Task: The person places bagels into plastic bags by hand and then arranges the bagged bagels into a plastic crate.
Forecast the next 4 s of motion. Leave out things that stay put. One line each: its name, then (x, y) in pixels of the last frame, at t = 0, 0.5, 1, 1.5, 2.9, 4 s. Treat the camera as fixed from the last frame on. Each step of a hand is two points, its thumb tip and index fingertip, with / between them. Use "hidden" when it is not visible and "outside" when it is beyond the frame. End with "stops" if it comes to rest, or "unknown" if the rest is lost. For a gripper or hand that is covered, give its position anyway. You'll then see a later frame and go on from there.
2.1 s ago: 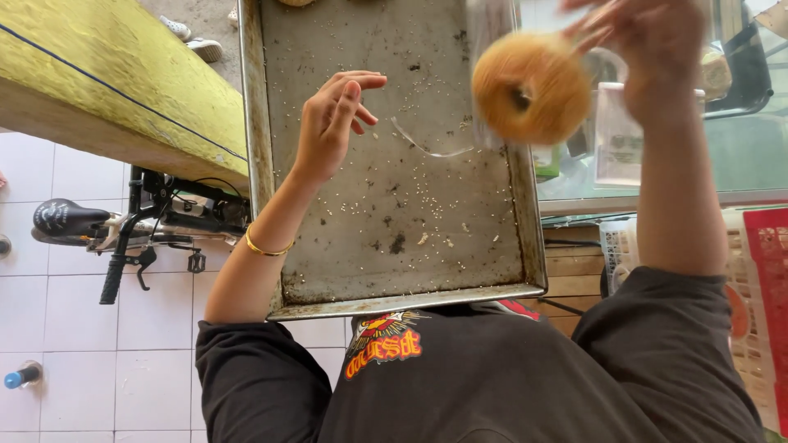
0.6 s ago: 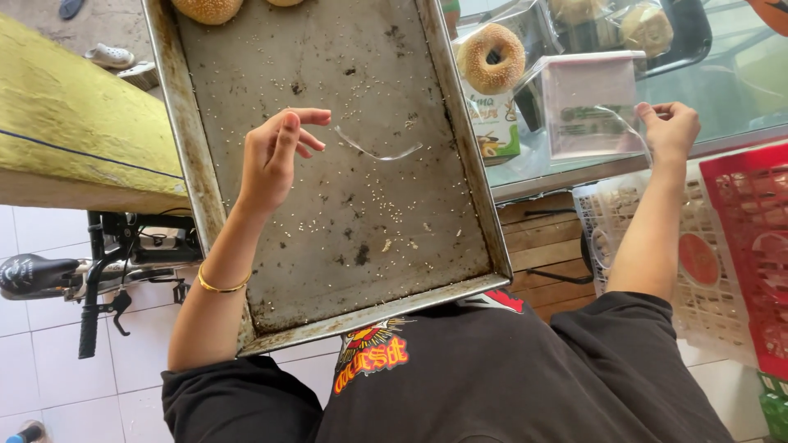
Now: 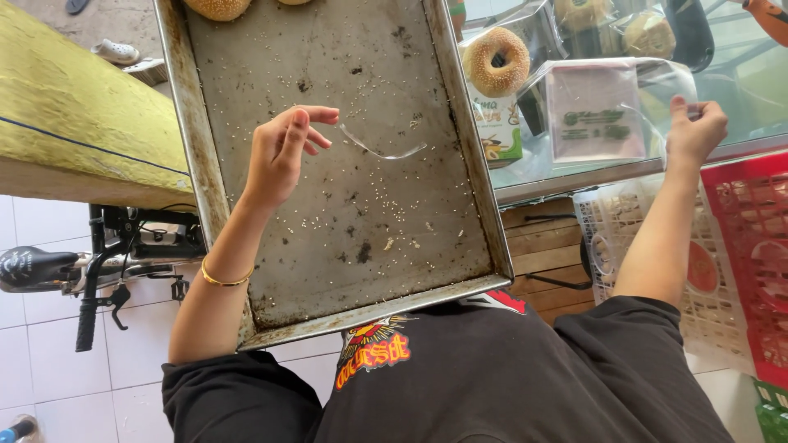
clear plastic bag: (653, 105) (675, 80) (625, 50) (399, 142) (345, 121) (319, 98)
left hand: (301, 113)/(332, 115) (310, 118)/(341, 119) (323, 128)/(343, 117) (310, 180)/(362, 123) (295, 112)/(272, 91) (307, 128)/(312, 92)
right hand: (687, 98)/(695, 108) (696, 95)/(703, 86) (714, 20)/(684, 37) (401, 75)/(398, 85) (348, 107)/(361, 120) (337, 145)/(322, 135)

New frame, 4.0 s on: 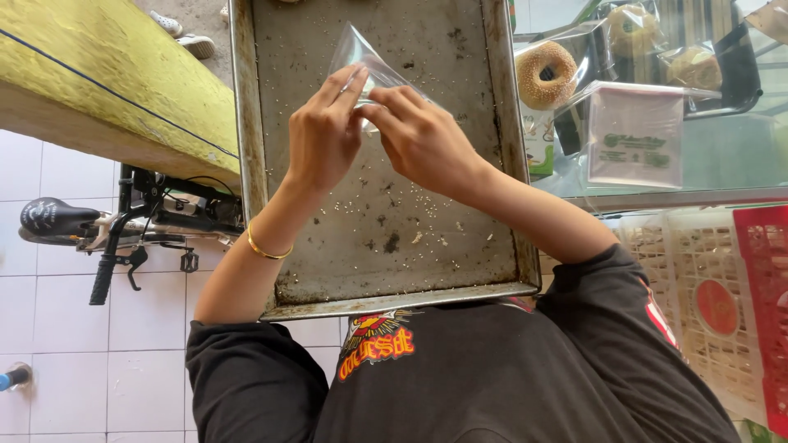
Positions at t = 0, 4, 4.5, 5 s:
clear plastic bag: (369, 76) (348, 38) (359, 46) (360, 71)
left hand: (351, 106)/(363, 70) (352, 73)/(353, 41) (352, 80)/(350, 36) (366, 100)/(372, 52)
right hand: (381, 127)/(369, 114) outside (460, 66)/(433, 31) (450, 93)/(441, 43)

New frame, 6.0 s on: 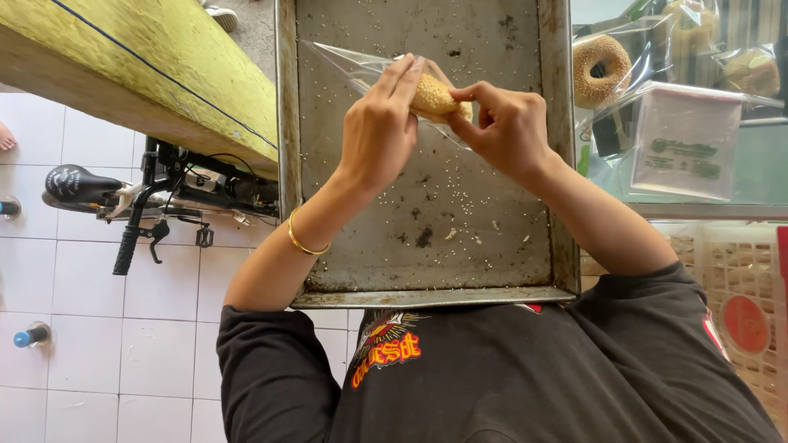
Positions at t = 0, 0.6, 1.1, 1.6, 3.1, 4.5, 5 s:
clear plastic bag: (388, 84) (391, 105) (431, 103) (526, 109) (618, 123) stops
sesame bagel: (433, 96) (391, 106) (421, 112) (513, 116) (611, 124) stops
left hand: (406, 106)/(415, 57) (421, 120)/(430, 75) (393, 111)/(407, 58) (507, 103)/(543, 31) (589, 202)/(615, 167) (572, 239)/(551, 238) (565, 238)/(555, 230)
right hand: (448, 111)/(457, 95) (441, 129)/(427, 110) (432, 148)/(456, 57) (533, 165)/(553, 87) outside unknown

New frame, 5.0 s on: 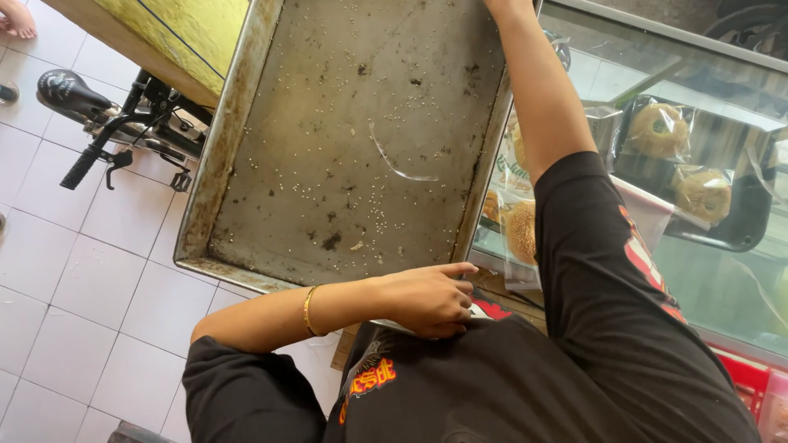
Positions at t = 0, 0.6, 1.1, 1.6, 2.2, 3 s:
orange-handled metal scraper: hidden (436, 51) (438, 198) (437, 214) (458, 140) (477, 73)
sesame bagel: hidden (409, 33) (395, 187) (365, 202) (410, 166) (410, 166)
thin clear plastic strip: (394, 169) (394, 169) (394, 169) (394, 169) (394, 169) (380, 123)
left hand: (455, 334)/(451, 322) (457, 331)/(450, 321) (459, 334)/(453, 323) (466, 334)/(459, 320) (465, 306)/(462, 295) (367, 116)/(364, 113)

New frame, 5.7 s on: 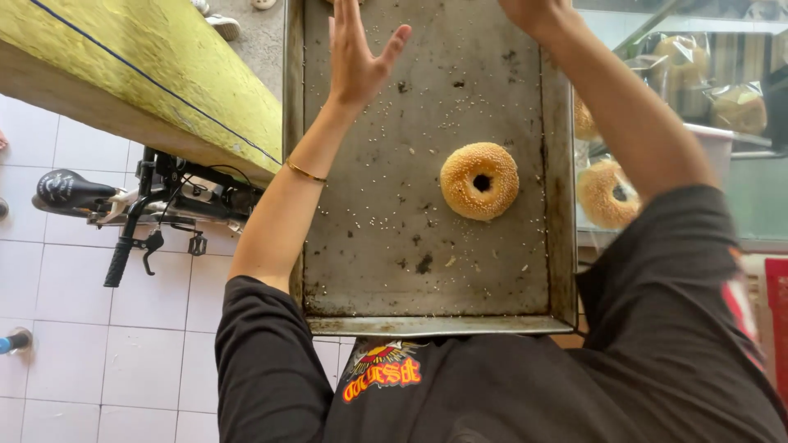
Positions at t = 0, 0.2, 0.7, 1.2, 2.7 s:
orange-handled metal scraper: hidden (510, 90) (539, 224) (554, 195) hidden
sesame bagel: hidden (452, 58) (481, 211) (449, 260) (435, 271)
left hand: (409, 31)/outside (456, 126)/(447, 5) (458, 264)/(525, 187) (436, 318)/(490, 240) (437, 133)/(399, 61)
right hand: outside (527, 110)/(529, 83) (566, 253)/(564, 216) (585, 232)/(586, 199) unknown

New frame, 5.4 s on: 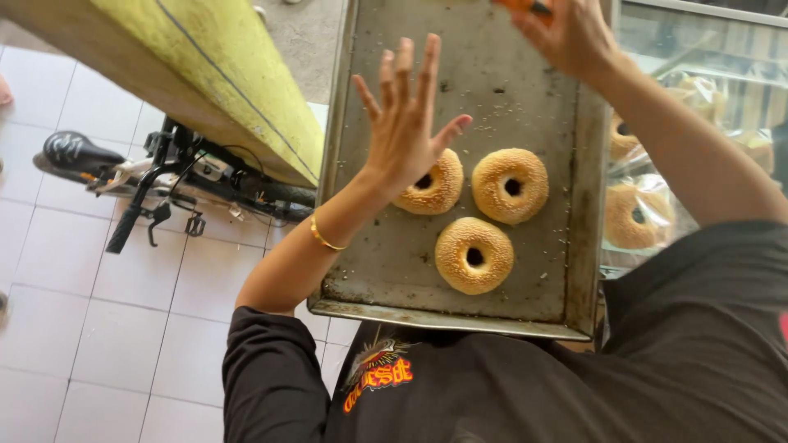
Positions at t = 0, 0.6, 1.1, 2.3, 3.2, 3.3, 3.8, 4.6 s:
orange-handled metal scraper: (517, 4) (517, 165) (604, 93) outside outside stops
sesame bagel: hidden (474, 138) (492, 91) (499, 102) stops
clear plastic bag: hidden hidden hidden hidden outside outside (672, 243) (677, 278)
left hand: (474, 126)/(434, 45) (469, 186)/(476, 74) (490, 136)/(491, 28) (630, 215)/(634, 185) (654, 262)/(657, 243) (663, 266)/(666, 238) (666, 234)/(671, 210) (656, 248)/(653, 237)
right hand: (512, 19)/outside (533, 191)/(535, 161) (608, 125)/(623, 99) outside outside outside (715, 242)/(706, 236) (730, 260)/(697, 251)

